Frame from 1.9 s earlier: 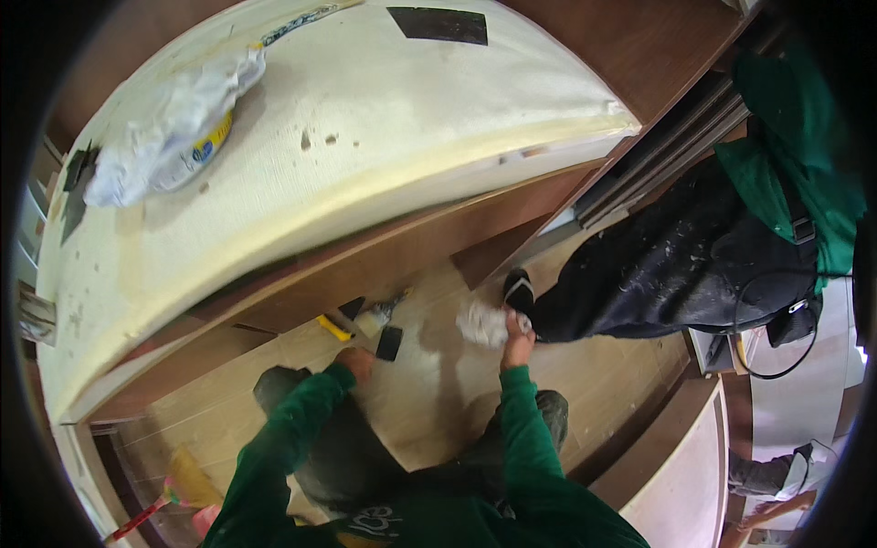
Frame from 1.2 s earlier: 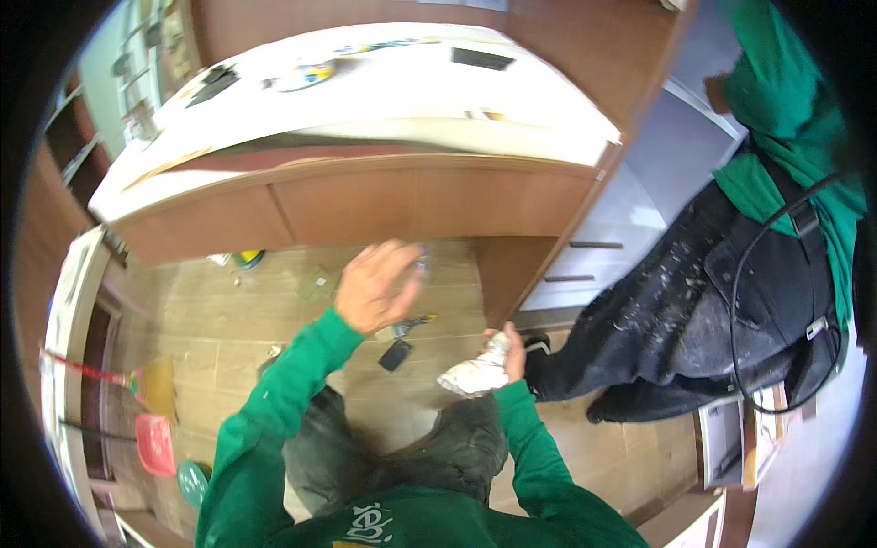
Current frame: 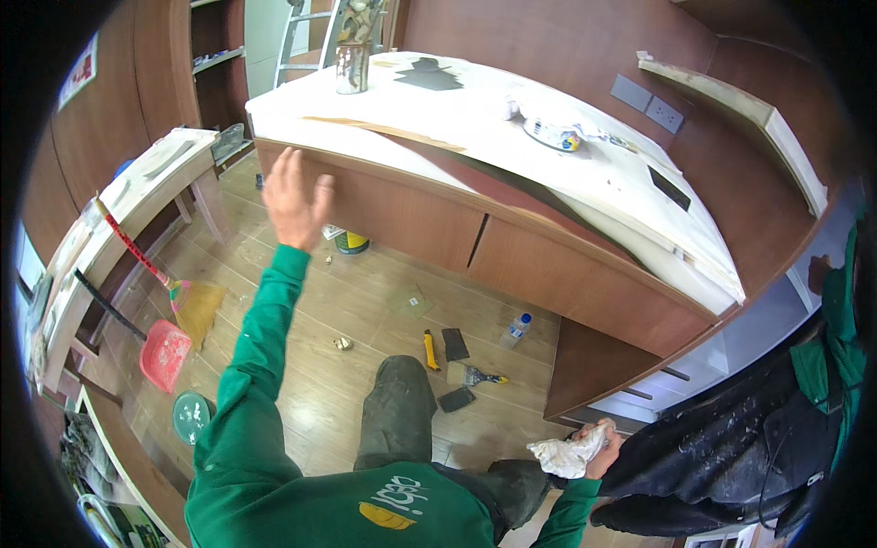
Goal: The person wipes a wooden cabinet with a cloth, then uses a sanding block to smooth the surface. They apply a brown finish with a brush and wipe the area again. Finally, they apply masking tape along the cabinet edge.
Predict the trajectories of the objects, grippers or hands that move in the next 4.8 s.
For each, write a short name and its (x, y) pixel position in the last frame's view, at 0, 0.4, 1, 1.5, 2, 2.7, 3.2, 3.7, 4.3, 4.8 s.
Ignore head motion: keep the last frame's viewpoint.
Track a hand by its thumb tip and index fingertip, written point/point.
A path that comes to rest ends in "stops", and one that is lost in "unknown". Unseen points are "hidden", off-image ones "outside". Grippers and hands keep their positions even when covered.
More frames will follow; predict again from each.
crumpled stained white rag: (563, 453) (545, 453) (539, 462) (526, 469) (524, 478) (525, 485) (509, 466) (501, 456) (475, 375) (461, 346)
left hand: (323, 178)/(294, 150) (511, 264)/(480, 195) (338, 166)/(290, 142) (342, 176)/(303, 143) (579, 301)/(583, 236) (517, 264)/(520, 207) (649, 345)/(682, 304) (547, 283)/(588, 242) (377, 435)/(340, 400) (347, 449)/(307, 417)
right hand: (611, 429)/(601, 423) (588, 424)/(575, 419) (581, 437)/(568, 434) (567, 446)/(556, 441) (562, 460)/(551, 455) (563, 473)/(554, 468) (544, 454)/(535, 447) (531, 444)/(524, 440) (502, 359)/(498, 358) (462, 384)/(470, 404)

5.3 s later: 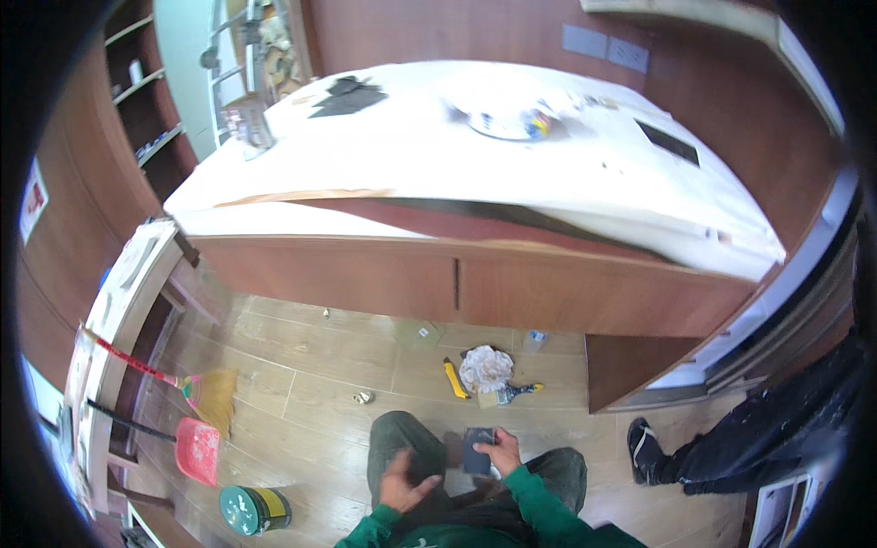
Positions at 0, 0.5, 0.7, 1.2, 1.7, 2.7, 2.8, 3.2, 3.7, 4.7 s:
dark folded sandpaper piece: (477, 451) (503, 451) (526, 436) (732, 351) (727, 323) (688, 314) (678, 317) (697, 315) (677, 312) (600, 312)
left hand: (440, 483)/(406, 448) (488, 440)/(487, 437) (504, 434)/(507, 425) (542, 314)/(563, 274) (548, 301)/(575, 260) (552, 299)/(572, 262) (541, 295)/(562, 256) (474, 281)/(492, 238) (471, 279)/(482, 237) (468, 285)/(478, 240)
right hand: (475, 447)/(482, 435) (508, 428)/(498, 417) (525, 411)/(524, 401) (746, 311)/(740, 308) (732, 275)/(727, 283) (696, 269)/(693, 275) (688, 273)/(686, 280) (708, 272)/(705, 279) (690, 269)/(689, 277) (611, 276)/(612, 282)

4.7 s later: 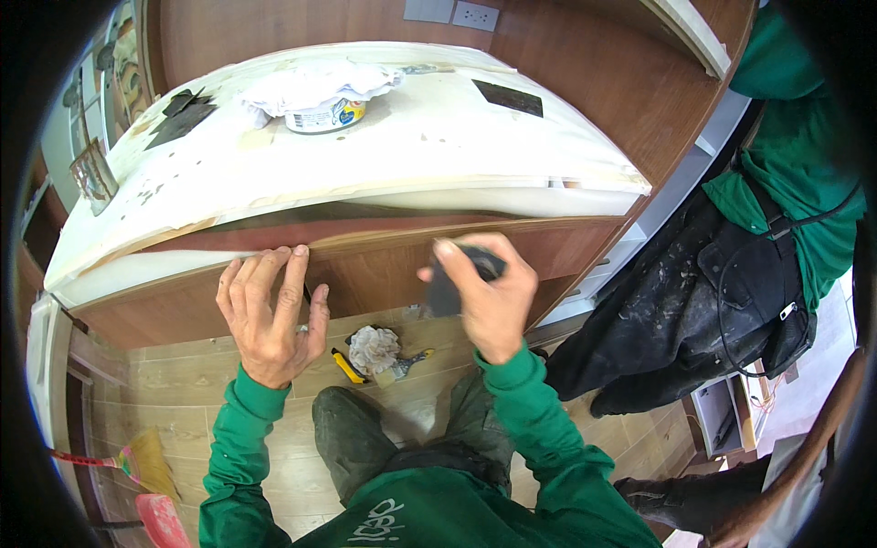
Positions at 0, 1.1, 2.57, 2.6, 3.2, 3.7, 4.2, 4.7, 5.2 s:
dark folded sandpaper piece: (451, 281) (515, 383) (425, 386) stops
metal can of brown finish: (93, 178) (93, 178) (93, 178) (93, 178) (95, 181) (71, 180) (402, 367) (477, 381) (466, 377)
thin long paintbrush: (85, 133) hidden hidden hidden hidden hidden (421, 375) (529, 382) (523, 386)
left hand: (309, 290)/(302, 248) (580, 267)/(609, 230) (357, 452)/(338, 443) (348, 441)/(333, 433) (113, 165)/(95, 167) (76, 172)/(74, 183) (419, 396)/(396, 354) (471, 403)/(466, 359) (463, 390)/(460, 351)
right hand: (448, 248)/(452, 252) (536, 356)/(533, 357) (470, 354)/(479, 352) (480, 357)/(489, 353) (515, 395)/(518, 395) (513, 391)/(512, 390) (503, 394)/(505, 355) (514, 381)/(514, 372) (510, 386)/(506, 377)

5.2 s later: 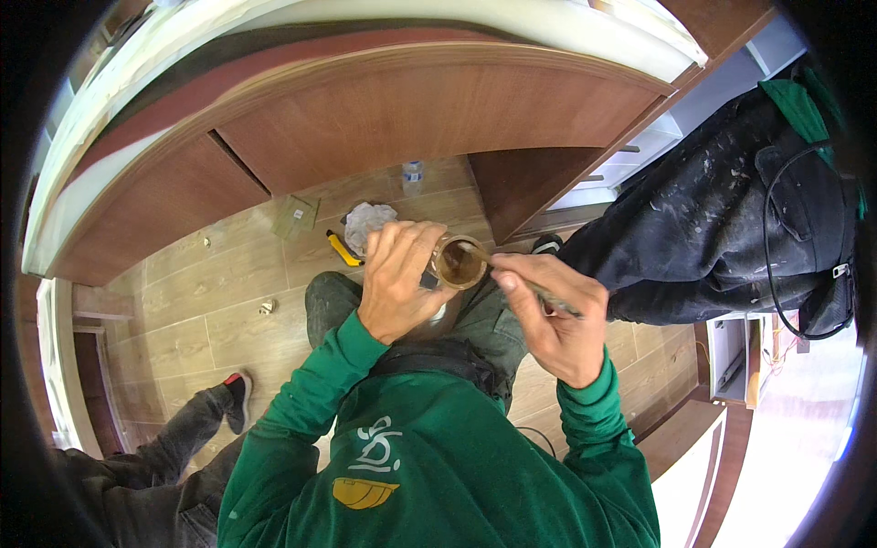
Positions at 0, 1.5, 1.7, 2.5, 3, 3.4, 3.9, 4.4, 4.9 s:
metal can of brown finish: (456, 262) (455, 243) (456, 246) (448, 237) (436, 238) (399, 240) hidden outside outside
thin long paintbrush: (521, 281) (520, 307) (522, 313) (523, 317) (517, 317) (525, 304) (591, 240) (620, 217) (613, 195)
left hand: (451, 278)/(444, 229) (441, 274)/(431, 221) (442, 274)/(434, 224) (439, 268)/(426, 219) (433, 270)/(416, 220) (411, 268)/(383, 218) outside/(158, 5) outside unknown
right hand: (502, 280)/(499, 266) (530, 328)/(526, 313) (533, 339)/(528, 322) (532, 347)/(528, 333) (530, 343)/(524, 333) (547, 331)/(545, 316) (634, 280)/(619, 253) (637, 255)/(633, 221) (632, 240)/(626, 204)

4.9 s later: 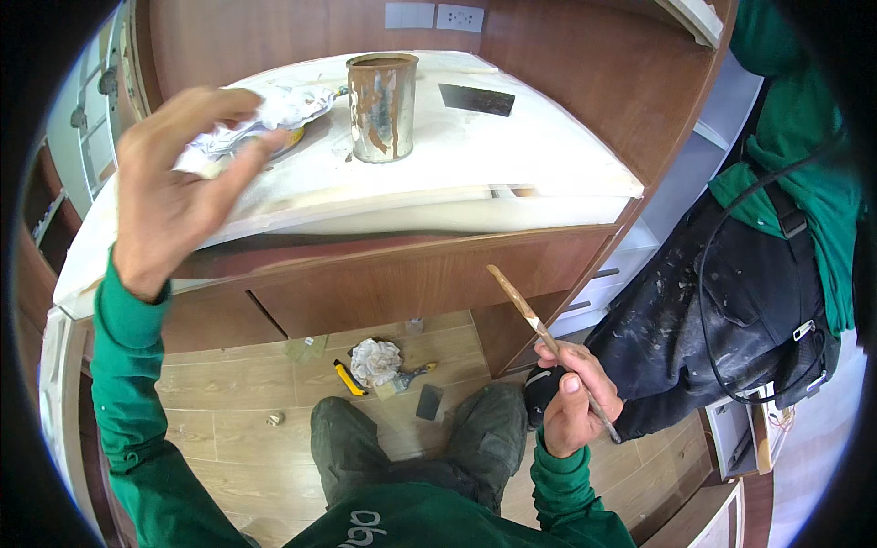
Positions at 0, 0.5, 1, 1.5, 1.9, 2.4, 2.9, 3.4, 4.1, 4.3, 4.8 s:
thin long paintbrush: (550, 344) (526, 330) (522, 328) (523, 327) (530, 327) (528, 331) (532, 329) (528, 328) (541, 326) (552, 328) (569, 324)
left hand: (268, 138)/(249, 108) (182, 147)/(177, 134) (185, 162)/(179, 141) (183, 164)/(177, 143) (178, 167)/(173, 146) (179, 166)/(174, 144) stops
right hand: (566, 377)/(561, 349) (533, 370)/(536, 340) (529, 364)/(529, 338) (530, 363)/(531, 336) (537, 362)/(539, 331) (534, 366)/(534, 341) (539, 355)/(539, 330) (534, 358)/(534, 330) (548, 354)/(548, 324) (557, 354)/(559, 326) (579, 350)/(579, 322)

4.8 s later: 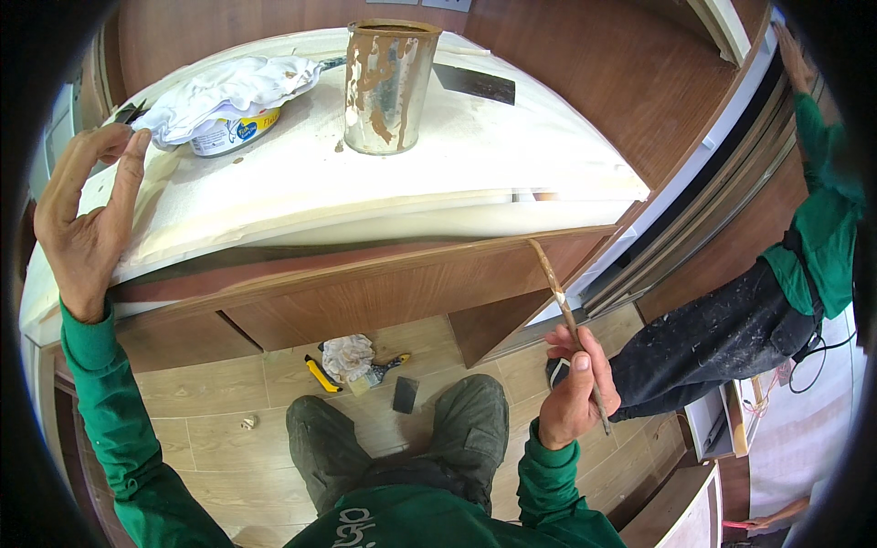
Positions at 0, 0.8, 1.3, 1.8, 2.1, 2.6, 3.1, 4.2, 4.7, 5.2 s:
thin long paintbrush: (573, 329) (512, 341) (533, 335) (507, 345) (501, 342) (521, 340) (538, 335) (576, 334) (564, 330) (567, 328)
right hand: (584, 357)/(582, 326) (527, 377)/(525, 340) (544, 366)/(541, 334) (521, 379)/(516, 350) (513, 372)/(509, 343) (531, 367)/(529, 336) (548, 362)/(545, 330) (584, 359)/(585, 330) (574, 357)/(572, 327) (575, 350)/(574, 322)

